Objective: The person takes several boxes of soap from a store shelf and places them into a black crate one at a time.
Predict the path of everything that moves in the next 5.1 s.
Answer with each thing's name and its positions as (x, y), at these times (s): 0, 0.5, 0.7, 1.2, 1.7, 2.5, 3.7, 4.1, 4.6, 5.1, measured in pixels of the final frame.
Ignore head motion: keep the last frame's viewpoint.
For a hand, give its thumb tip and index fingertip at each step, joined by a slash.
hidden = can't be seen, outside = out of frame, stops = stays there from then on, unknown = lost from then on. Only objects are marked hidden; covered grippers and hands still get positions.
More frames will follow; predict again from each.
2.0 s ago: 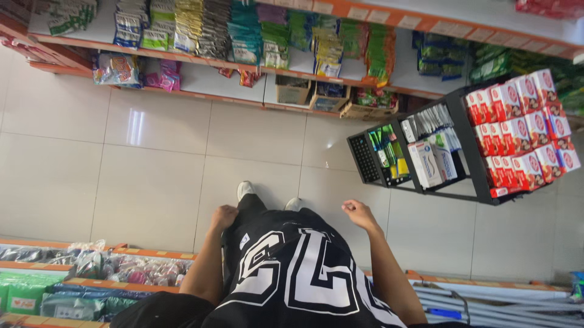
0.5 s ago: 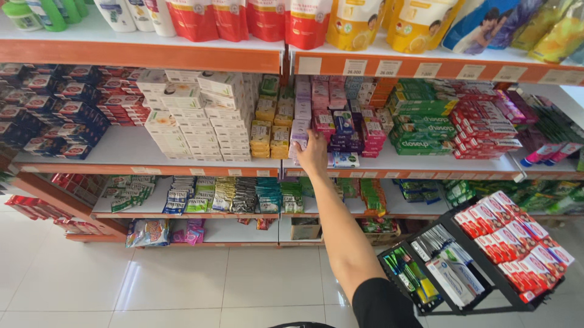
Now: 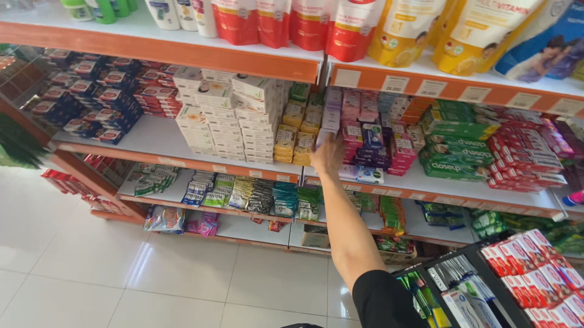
black tiered crate trolley: (497, 287) (497, 287) (497, 287) (497, 287) (497, 287) (497, 287) (497, 287) (497, 287) (508, 296) (511, 294)
white and lilac soap box: (327, 137) (328, 144) (336, 161) (380, 218) (489, 265) (540, 270) (520, 249) (476, 259) stops
right hand: (311, 146)/(331, 135) (323, 155)/(334, 154) (331, 174)/(343, 174) (380, 231)/(396, 233) (502, 279)/(525, 278) (554, 278)/(580, 277) (543, 257)/(560, 252) outside outside outside

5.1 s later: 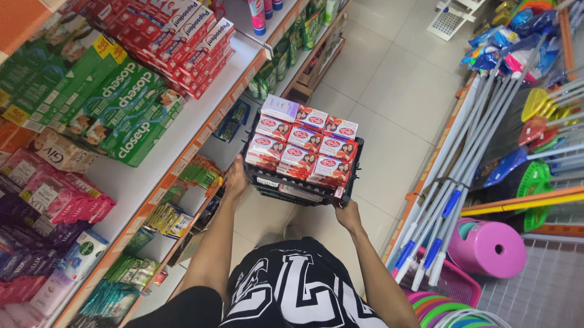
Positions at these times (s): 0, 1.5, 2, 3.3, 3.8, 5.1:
black tiered crate trolley: (302, 155) (291, 189) (293, 194) (282, 219) (278, 228) (271, 238)
left hand: (241, 150)/(243, 153) (226, 211)/(231, 207) (227, 205)/(231, 202) (215, 208)/(221, 205) (204, 234)/(213, 229) outside
right hand: (334, 201)/(334, 198) (335, 223)/(336, 219) (329, 236)/(332, 234) (307, 271)/(313, 268) (311, 269)/(323, 263) outside/(162, 310)

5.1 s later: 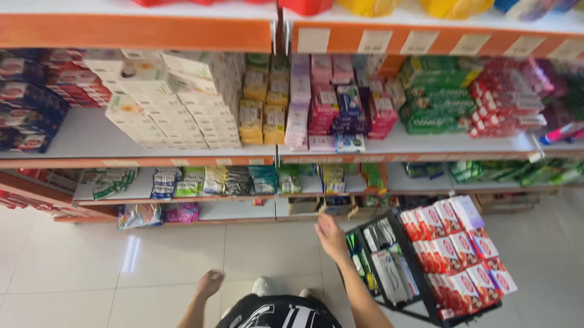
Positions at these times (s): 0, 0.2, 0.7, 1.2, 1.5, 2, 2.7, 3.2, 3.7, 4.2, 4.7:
white and lilac soap box: (297, 115) (297, 115) (297, 115) (294, 115) (293, 121) (304, 172) (400, 198) (480, 255) (512, 257) (503, 250) (493, 245)
left hand: (228, 269)/(229, 272) (268, 206)/(267, 201) (281, 123)/(273, 117) (290, 125)/(284, 121) (291, 128)/(283, 125) (294, 168)/(295, 157) (388, 189)/(392, 177) (470, 241)/(478, 233) (506, 234)/(517, 225) (472, 231)/(490, 224) (466, 226)/(480, 216)
right hand: (318, 226)/(322, 215) (305, 162)/(309, 153) (291, 128)/(302, 117) (293, 127)/(301, 116) (297, 134)/(301, 123) (315, 177)/(319, 157) (401, 209)/(416, 191) (465, 264)/(496, 252) (498, 266)/(531, 260) (494, 261)/(520, 253) (486, 256)/(509, 248)

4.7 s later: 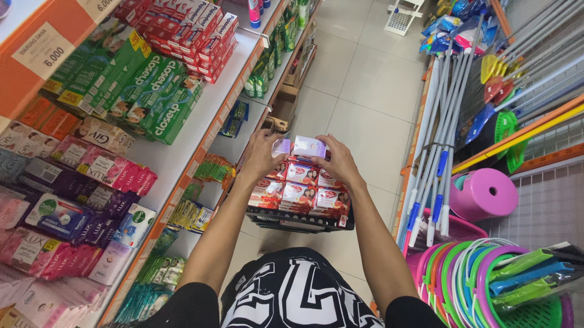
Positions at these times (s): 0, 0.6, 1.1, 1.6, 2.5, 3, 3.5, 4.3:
white and pink soap box: (42, 298) (42, 298) (42, 298) (42, 298) (42, 298) (47, 304) outside (179, 234)
left hand: (285, 156)/(283, 139) (274, 158)/(281, 141) (279, 159)/(282, 140) (237, 182)/(236, 172) (84, 319)/outside (82, 303)/(67, 313) outside (163, 243)/(156, 238)
right hand: (314, 162)/(317, 140) (309, 166)/(311, 143) (299, 159)/(301, 136) (242, 177)/(233, 160) (97, 304)/(67, 290) (97, 315)/(64, 290) outside/(50, 322) (199, 231)/(170, 208)

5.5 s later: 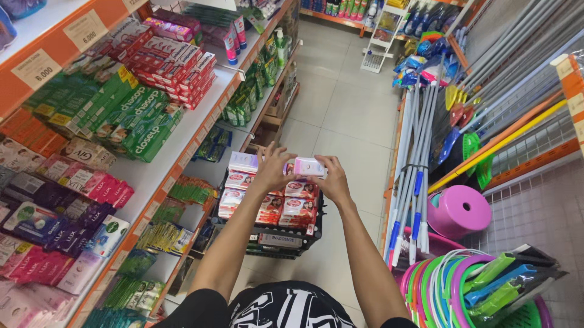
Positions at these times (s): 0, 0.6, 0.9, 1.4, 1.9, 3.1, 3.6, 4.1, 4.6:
white and pink soap box: (24, 295) (24, 295) (24, 295) (24, 295) (24, 295) (24, 295) (22, 297) (41, 294) (156, 187)
left hand: (300, 177)/(297, 158) (295, 180)/(295, 160) (294, 179)/(294, 161) (296, 169)/(293, 152) (242, 165)/(239, 162) (29, 321)/(14, 323) (27, 316)/(22, 316) outside (129, 198)/(133, 196)
right hand: (310, 179)/(315, 156) (304, 182)/(309, 161) (303, 182)/(308, 161) (301, 174)/(310, 152) (264, 170)/(264, 156) (32, 317)/(34, 295) (27, 304)/(41, 286) (47, 282)/(44, 272) (168, 178)/(167, 169)

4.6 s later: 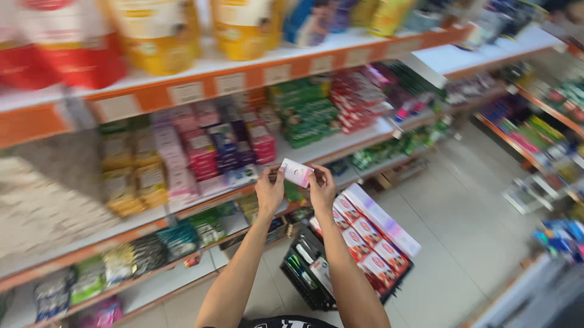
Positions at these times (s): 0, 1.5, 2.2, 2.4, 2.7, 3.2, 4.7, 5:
white and pink soap box: (297, 172) (400, 255) stops
left hand: (282, 167)/(282, 168) (386, 246)/(388, 241) (383, 252)/(386, 247) (381, 252)/(386, 246) (380, 256)/(385, 247) (376, 258)/(381, 248) (371, 250)/(374, 241) (354, 227)/(356, 220)
right hand: (309, 172)/(313, 166) (407, 268)/(417, 266) (404, 273)/(414, 270) (403, 272)/(413, 269) (398, 273)/(410, 269) (397, 276)/(406, 269) (402, 270)/(421, 268) (380, 239)/(394, 234)

